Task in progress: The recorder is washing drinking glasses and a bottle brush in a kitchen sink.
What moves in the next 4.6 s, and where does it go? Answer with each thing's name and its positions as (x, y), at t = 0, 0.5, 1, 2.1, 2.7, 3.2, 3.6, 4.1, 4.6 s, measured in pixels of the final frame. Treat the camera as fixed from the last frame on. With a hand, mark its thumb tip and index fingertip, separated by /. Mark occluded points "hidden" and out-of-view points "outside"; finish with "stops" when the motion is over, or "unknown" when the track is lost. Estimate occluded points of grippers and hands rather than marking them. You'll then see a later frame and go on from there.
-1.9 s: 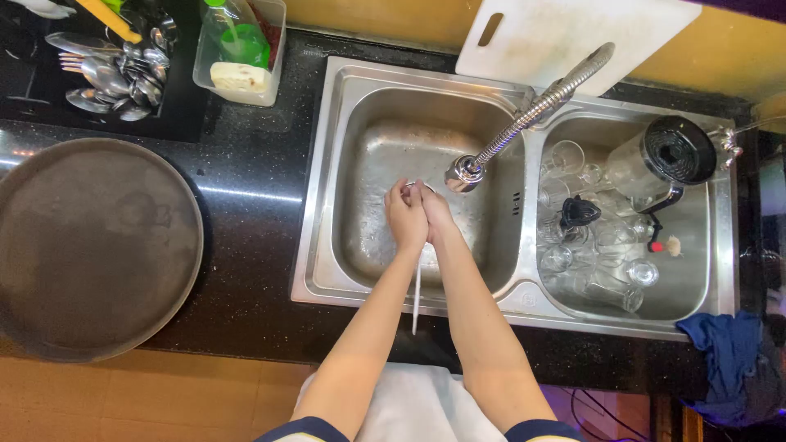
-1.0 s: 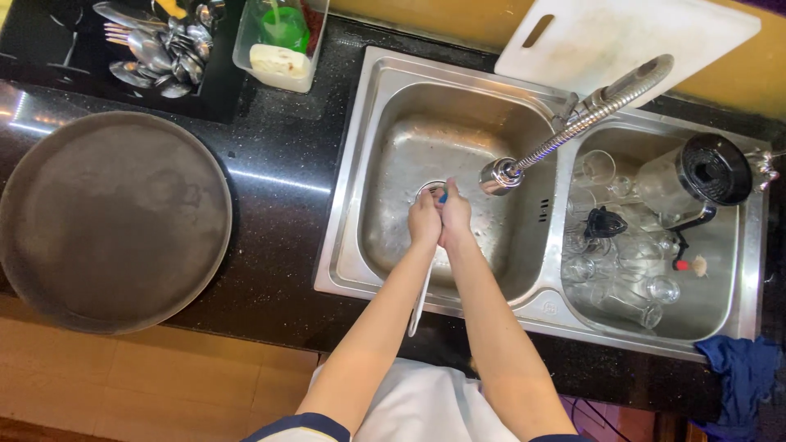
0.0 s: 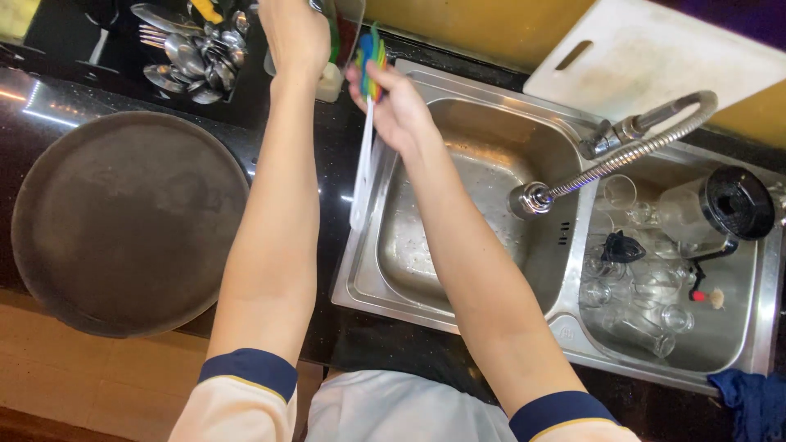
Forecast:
rainbow sponge bottle brush with white handle: (370, 117) (354, 115) (354, 144) (379, 202) (362, 183) (365, 181) (365, 181) (365, 183) (371, 188)
green dish soap pump bottle: (329, 31) (319, 31) (321, 45) (347, 112) (346, 98) (348, 99) (352, 98) (346, 89) (337, 47)
clear plastic tub with white sponge: (329, 52) (301, 48) (309, 58) (324, 112) (322, 114) (328, 68) stops
left hand: (303, 7)/outside (324, 14)/(315, 14) (325, 55)/(321, 44) (341, 92)/(342, 94) (333, 77)/(343, 82) (332, 81)/(346, 87) (332, 81)/(345, 89) (325, 75)/(339, 75) (301, 168)/(278, 171)
right hand: (373, 60)/(360, 60) (362, 63)/(344, 60) (358, 86)/(344, 73) (385, 141)/(370, 128) (375, 131)/(376, 104) (372, 126)/(369, 98) (375, 125)/(370, 101) (377, 130)/(368, 103) (379, 132)/(372, 108)

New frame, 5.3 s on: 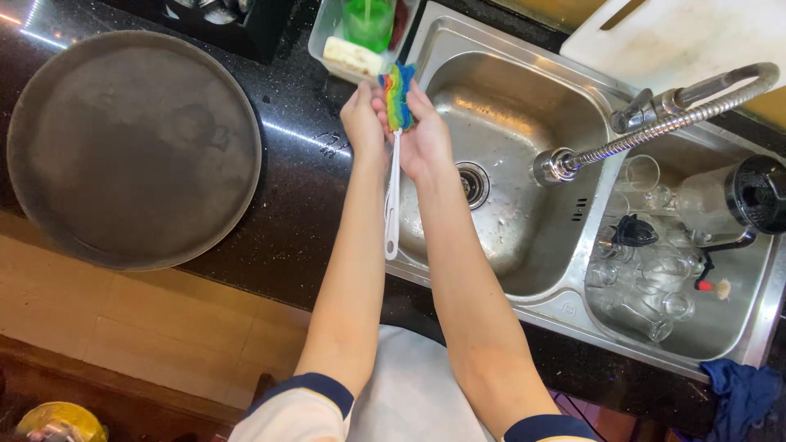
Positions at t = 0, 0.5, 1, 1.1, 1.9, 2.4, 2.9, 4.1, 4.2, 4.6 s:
rainbow sponge bottle brush with white handle: (397, 147) (412, 146) (486, 250) (491, 258) (491, 271) (486, 266) (496, 274) (490, 274) (492, 273) (505, 272)
left hand: (363, 83)/(381, 90) (373, 87)/(397, 83) (477, 193)/(485, 184) (489, 208)/(492, 193) (499, 201)/(503, 196) (513, 199)/(502, 219) (533, 211)/(505, 206) (532, 218)/(519, 227) (540, 211)/(528, 233) (545, 217)/(538, 208)
right hand: (412, 92)/(402, 72) (427, 90)/(415, 67) (491, 200)/(481, 195) (498, 210)/(486, 205) (508, 210)/(489, 217) (513, 222)/(515, 224) (536, 220)/(516, 214) (536, 223)/(539, 201) (550, 221)/(547, 202) (567, 222)/(547, 205)

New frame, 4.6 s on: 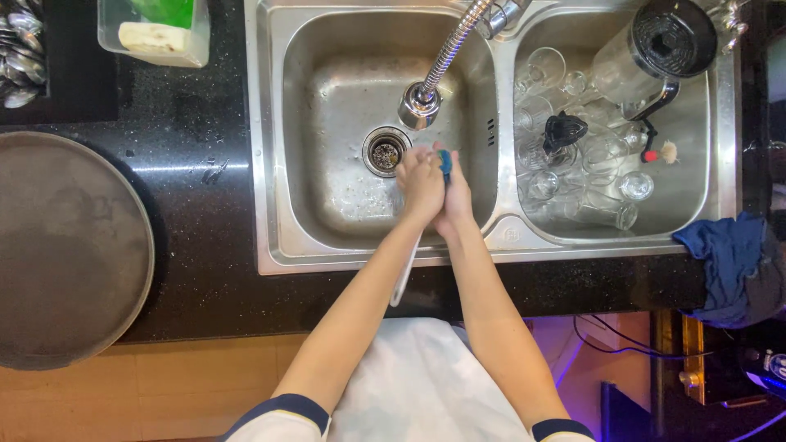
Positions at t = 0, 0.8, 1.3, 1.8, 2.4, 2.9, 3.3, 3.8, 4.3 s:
rainbow sponge bottle brush with white handle: (422, 227) (434, 222) (421, 205) (421, 218) (435, 209) (435, 214) (447, 217) (484, 212) (512, 183)
left hand: (440, 156)/(435, 149) (412, 150)/(415, 153) (409, 149)/(429, 161) (421, 150)/(435, 169) (433, 147)/(436, 154) (438, 150)/(448, 154) (449, 148)/(455, 151) (481, 161)/(487, 140) (484, 160)/(485, 149)
right hand: (456, 154)/(433, 145) (421, 155)/(411, 149) (423, 148)/(428, 139) (432, 147)/(420, 143) (461, 143)/(431, 146) (459, 145)/(448, 154) (473, 143)/(453, 162) (497, 143)/(491, 162) (529, 142)/(531, 146)

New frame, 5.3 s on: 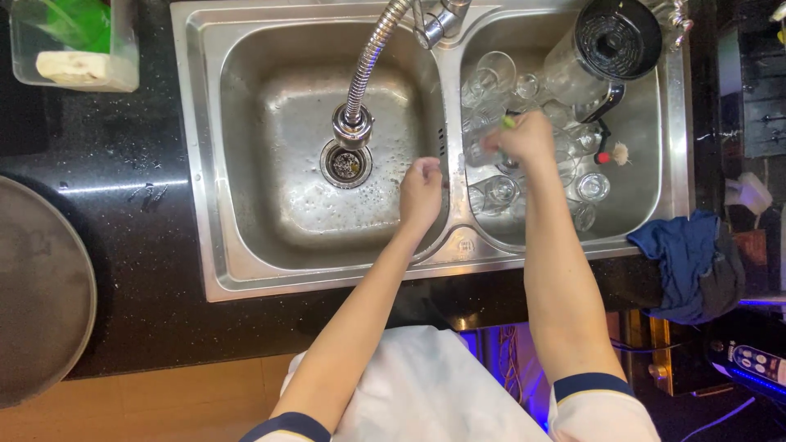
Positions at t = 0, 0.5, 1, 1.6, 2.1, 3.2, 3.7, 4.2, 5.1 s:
rainbow sponge bottle brush with white handle: (522, 133) (486, 192) (386, 236) (407, 80) (399, 29) (349, 228) (350, 222) (345, 210) (343, 225)
clear textured drinking glass: (484, 145) (427, 139) (329, 187) (361, 165) (355, 154) (337, 196) (339, 203) (330, 204) (334, 208)
chrome faucet lever: (421, 22) (421, 22) (421, 22) (416, 27) (419, 19) (403, 19) stops
left hand: (435, 168)/(436, 162) (402, 134)/(423, 130) (307, 170)/(310, 171) (327, 155)/(355, 155) (322, 134)/(355, 139) (309, 168)/(321, 169) (315, 174)/(318, 172) (306, 177)/(317, 177) (321, 178)/(318, 169)
right hand: (489, 140)/(490, 138) (424, 149)/(432, 141) (375, 192)/(372, 182) (398, 41)/(402, 16) (390, 30)/(396, 21) (340, 228)/(338, 210) (342, 222)/(345, 220) (337, 216)/(335, 222) (342, 232)/(338, 226)

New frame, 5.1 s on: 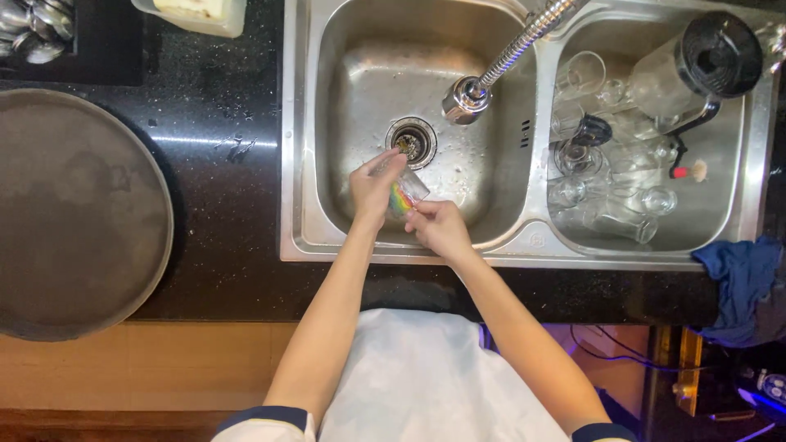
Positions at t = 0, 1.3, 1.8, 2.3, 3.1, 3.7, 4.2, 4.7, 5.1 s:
rainbow sponge bottle brush with white handle: (411, 210) (425, 219) (422, 218) (436, 223) (462, 216) (470, 218) (460, 225) (486, 208) (452, 231)
clear textured drinking glass: (404, 192) (414, 178) (415, 187) (404, 185) (413, 191) (415, 187) (416, 191) (413, 189) (426, 195)
left hand: (403, 160)/(395, 149) (403, 168)/(411, 153) (398, 166)/(412, 151) (387, 162)/(407, 148) (396, 155)/(410, 158) (395, 154)/(409, 158) (398, 156)/(411, 159) (393, 155)/(409, 161) (409, 162)/(420, 169)
right hand: (411, 217)/(404, 210) (403, 216)/(403, 195) (412, 217)/(412, 200) (399, 224)/(398, 215) (433, 218)/(413, 195) (438, 209)/(432, 190) (421, 207)/(422, 197) (449, 210)/(429, 188) (437, 200)/(427, 198)

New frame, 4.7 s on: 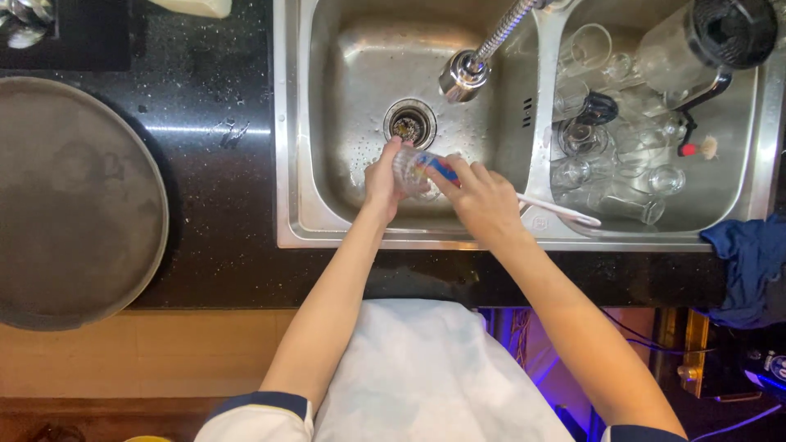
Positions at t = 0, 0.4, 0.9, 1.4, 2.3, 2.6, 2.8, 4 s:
rainbow sponge bottle brush with white handle: (491, 192) (457, 216) (479, 207) (516, 192) (517, 212) (512, 199) (510, 196) (483, 224)
clear textured drinking glass: (416, 173) (430, 179) (433, 183) (461, 173) (484, 190) (476, 180) (473, 181) (458, 180)
left hand: (395, 138)/(412, 144) (412, 146)/(424, 152) (407, 143)/(432, 161) (451, 169)/(471, 176) (484, 190)/(509, 196) (476, 186)/(496, 189) (472, 189)/(496, 188) (449, 179)/(480, 182)
right hand: (454, 195)/(432, 172) (441, 184)/(431, 183) (441, 184)/(440, 177) (535, 137)/(535, 122) (530, 147)/(510, 144) (518, 134)/(500, 135) (510, 134)/(495, 138) (497, 172)/(488, 132)

